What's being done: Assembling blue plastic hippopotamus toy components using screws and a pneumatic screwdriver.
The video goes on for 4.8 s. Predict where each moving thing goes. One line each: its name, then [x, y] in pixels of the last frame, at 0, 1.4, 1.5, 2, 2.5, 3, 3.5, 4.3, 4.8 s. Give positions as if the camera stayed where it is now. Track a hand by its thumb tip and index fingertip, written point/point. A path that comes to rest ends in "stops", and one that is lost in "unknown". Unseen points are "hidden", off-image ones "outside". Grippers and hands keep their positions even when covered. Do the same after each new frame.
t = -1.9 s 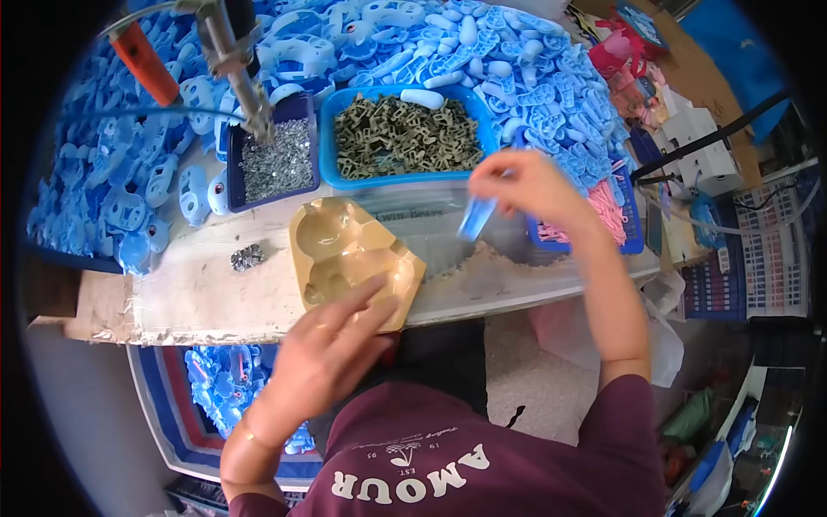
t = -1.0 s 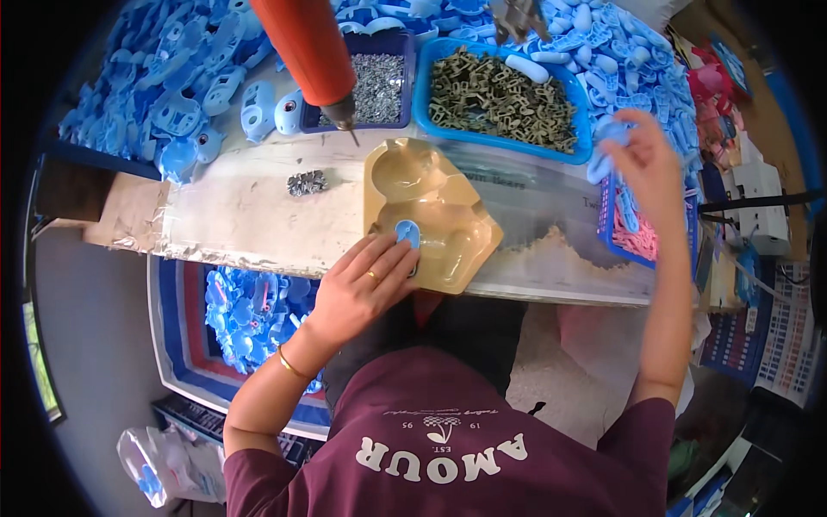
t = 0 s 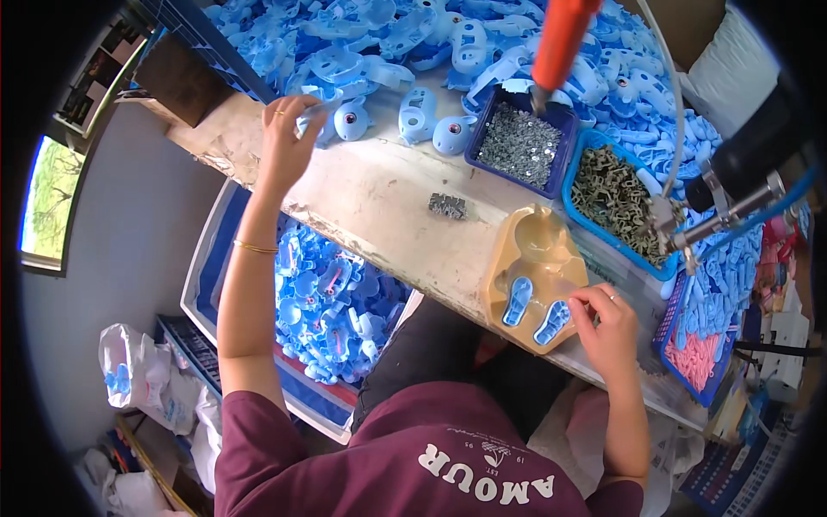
blue hippo body half shell: [331, 119] [546, 270] [545, 272] [546, 280] [542, 272] stops
small olive plastic clip: hidden hidden hidden hidden hidden hidden [618, 204] [579, 303] [564, 309]
left hand: [320, 117]/[317, 104] [490, 269]/[481, 195] [505, 292]/[508, 217] [536, 331]/[562, 281] [532, 328]/[557, 280] [532, 329]/[557, 280] [532, 327]/[557, 280] [571, 298]/[574, 289] [566, 300]/[565, 298]
right hand: [573, 302]/[578, 299] [550, 324]/[552, 308] [539, 332]/[538, 311] [564, 335]/[582, 297] [594, 286]/[598, 272] [614, 215]/[616, 212] [609, 208]/[616, 210] [598, 314]/[589, 309] [690, 340]/[691, 337]

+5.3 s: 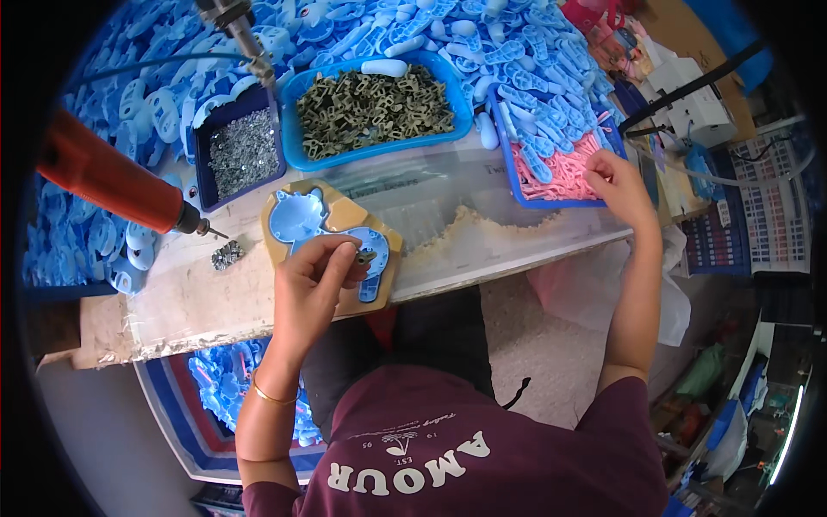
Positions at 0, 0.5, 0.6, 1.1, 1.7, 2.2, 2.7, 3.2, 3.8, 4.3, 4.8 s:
small olive plastic clip: [366, 256] [375, 256] [372, 257] [359, 273] [323, 256] stops
pink plastic lever with ring: [591, 174] [392, 253] [386, 254] [368, 275] [327, 262] [336, 259] [339, 253] [354, 255] stops
orange electric screwdriver: [110, 178] [110, 178] [110, 178] [110, 178] [110, 178] [129, 165] [148, 153] [167, 143] [273, 56] [324, 54] [354, 65]
left hand: [349, 247]/[355, 241] [365, 247]/[371, 256] [363, 246]/[367, 257] [345, 256]/[356, 273] [291, 272]/[288, 269] [334, 296]/[330, 264] [331, 293]/[327, 262] [231, 213]/[229, 209] [261, 158]/[251, 148] [331, 224]/[313, 217] [356, 243]/[334, 242]
right hand: [586, 177]/[586, 174] [410, 252]/[401, 245] [407, 256]/[399, 246] [374, 281]/[372, 267] [335, 263]/[339, 254] [361, 260]/[362, 252] [372, 250]/[377, 248] [109, 209]/[108, 123] [191, 153]/[197, 94] [224, 181]/[217, 140] [251, 208]/[238, 174]

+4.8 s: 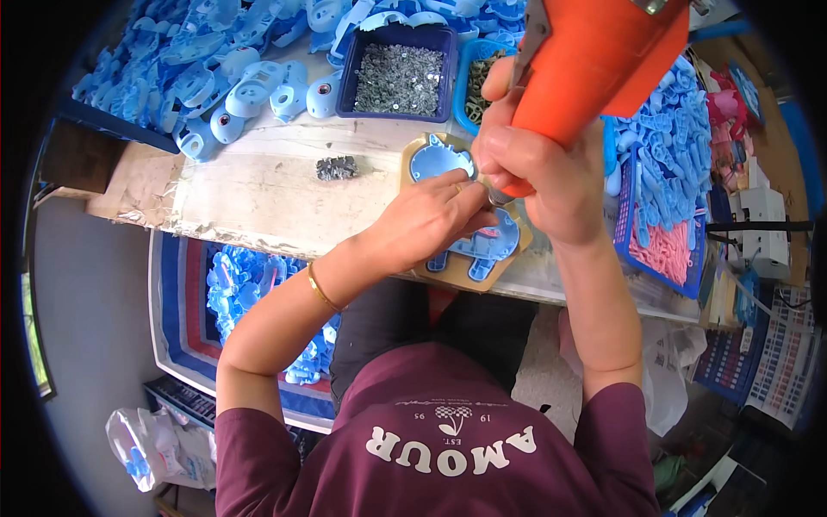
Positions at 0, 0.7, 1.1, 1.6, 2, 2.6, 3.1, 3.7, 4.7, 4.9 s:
pink plastic lever with ring: [486, 233] [486, 233] [486, 233] [486, 233] [486, 233] [486, 233] [486, 233] [471, 226] hidden hidden
orange electric screwdriver: [581, 75] [584, 109] [585, 126] [569, 85] [331, 31] stops
black and steel pneumatic screwdriver: hidden hidden hidden hidden hidden [547, 78] [549, 90] [593, 27] [575, 20] [575, 20]
small blue plastic toy leg: hidden hidden hidden hidden hidden hidden hidden hidden [631, 138] [558, 210]
left hand: [489, 221]/[471, 210] [486, 256]/[487, 217] [478, 256]/[479, 224] [468, 252]/[470, 223] [446, 263]/[459, 233] [454, 264]/[460, 223] [454, 263]/[461, 224] [438, 259]/[443, 237] [429, 285]/[451, 242] [520, 261]/[555, 222]
right hand: [492, 144]/[485, 102] [510, 172]/[502, 128] [502, 182]/[505, 151] [496, 154]/[501, 104] unknown

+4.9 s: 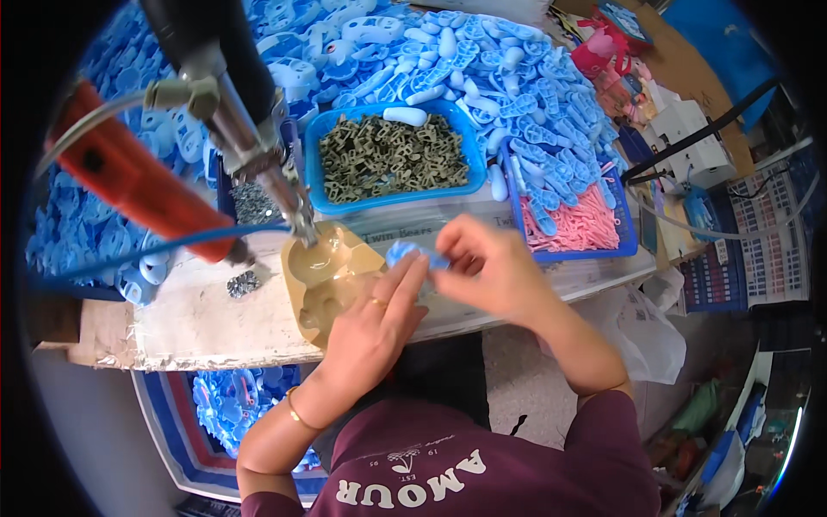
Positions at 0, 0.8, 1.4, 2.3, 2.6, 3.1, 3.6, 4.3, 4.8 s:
small blue plastic toy leg: [416, 257] [387, 309] [381, 331] stops
small blue plastic toy leg: hidden [598, 94] [347, 314] [341, 329] stops
blue hippo body half shell: [160, 234] [160, 234] [160, 234] [195, 280] [300, 251] [341, 284] [350, 280] [342, 277] [342, 277]
left hand: [411, 313]/[421, 268] [383, 344]/[398, 323] [337, 355]/[340, 339] [242, 322]/[190, 323] [326, 343]/[280, 316] [352, 335]/[319, 284] [375, 323]/[359, 275] stops
right hand: [438, 266]/[451, 242] [586, 100]/[599, 87] [345, 301]/[330, 289] [259, 332]/[248, 296] [341, 305]/[322, 285] [399, 318]/[379, 269] [401, 318]/[385, 275] [406, 156]/[394, 149] [413, 158]/[412, 148]

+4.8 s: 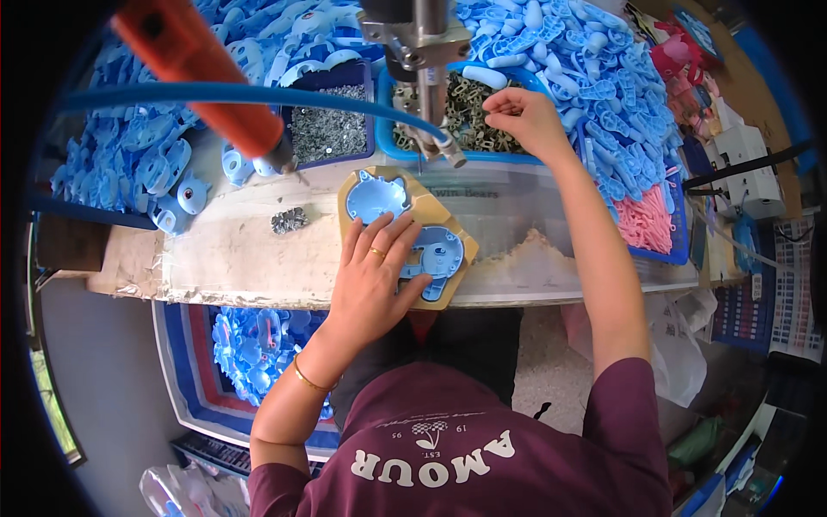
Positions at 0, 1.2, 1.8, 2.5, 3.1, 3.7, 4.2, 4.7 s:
small olive plastic clip: [491, 112] [411, 240] [430, 250] [420, 257] [394, 239] hidden hidden hidden
pink plastic lever with ring: hidden [635, 212] [444, 254] [433, 259] [406, 246] [413, 246] [419, 246] [428, 246]
left hand: [423, 278]/[416, 226] [407, 239]/[413, 228] [415, 239]/[421, 250] [401, 245]/[413, 251] [359, 246]/[360, 233] [380, 270]/[381, 252] [388, 280]/[394, 255] [385, 277]/[385, 251]
right hand: [487, 120]/[487, 111] [637, 212]/[639, 206] [456, 267]/[450, 251] [431, 270]/[428, 255] [404, 251]/[411, 244] [407, 247]/[411, 243] [438, 255]/[441, 250] [372, 236]/[371, 195]

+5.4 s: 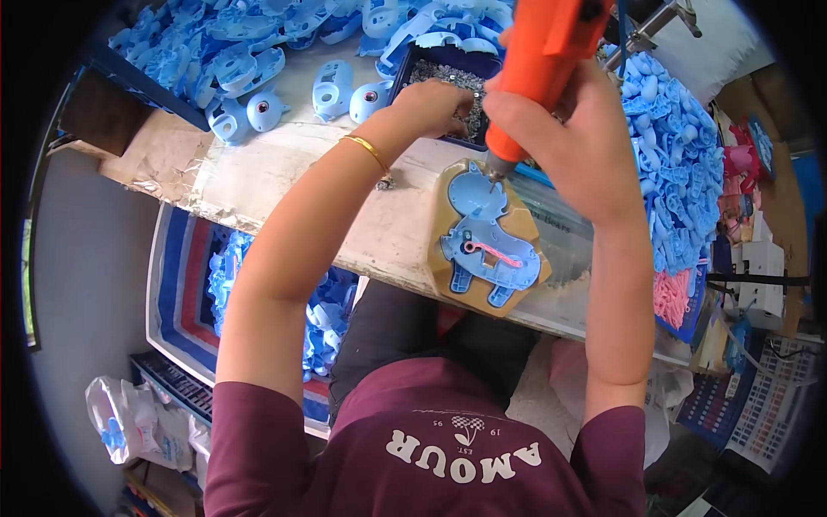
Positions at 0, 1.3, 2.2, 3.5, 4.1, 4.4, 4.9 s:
orange electric screwdriver: [543, 65] [639, 129] [623, 167] [366, 50] stops
black and steel pneumatic screwdriver: [653, 28] hidden hidden [619, 88] [602, 151] [598, 153] [663, 115]
small blue plastic toy leg: [500, 295] [500, 295] [500, 295] [500, 295] [500, 295] [500, 295] [495, 325]
small blue plastic toy leg: [460, 279] [460, 279] hidden hidden hidden hidden [434, 309]
blue hippo body half shell: [486, 235] [486, 235] [486, 235] [486, 235] [486, 235] [486, 235] [500, 257]
pink plastic lever with ring: [494, 253] [494, 253] [494, 253] [494, 253] [494, 253] [494, 253] [486, 273]
left hand: [467, 115]/[464, 101] [518, 251]/[507, 235] [508, 287]/[515, 250] [471, 288]/[491, 260] [482, 286]/[487, 249] [481, 288]/[488, 251] [437, 299]/[443, 284]
right hand: [492, 101]/[506, 43] [553, 173]/[549, 135] [558, 210]/[551, 172] unknown

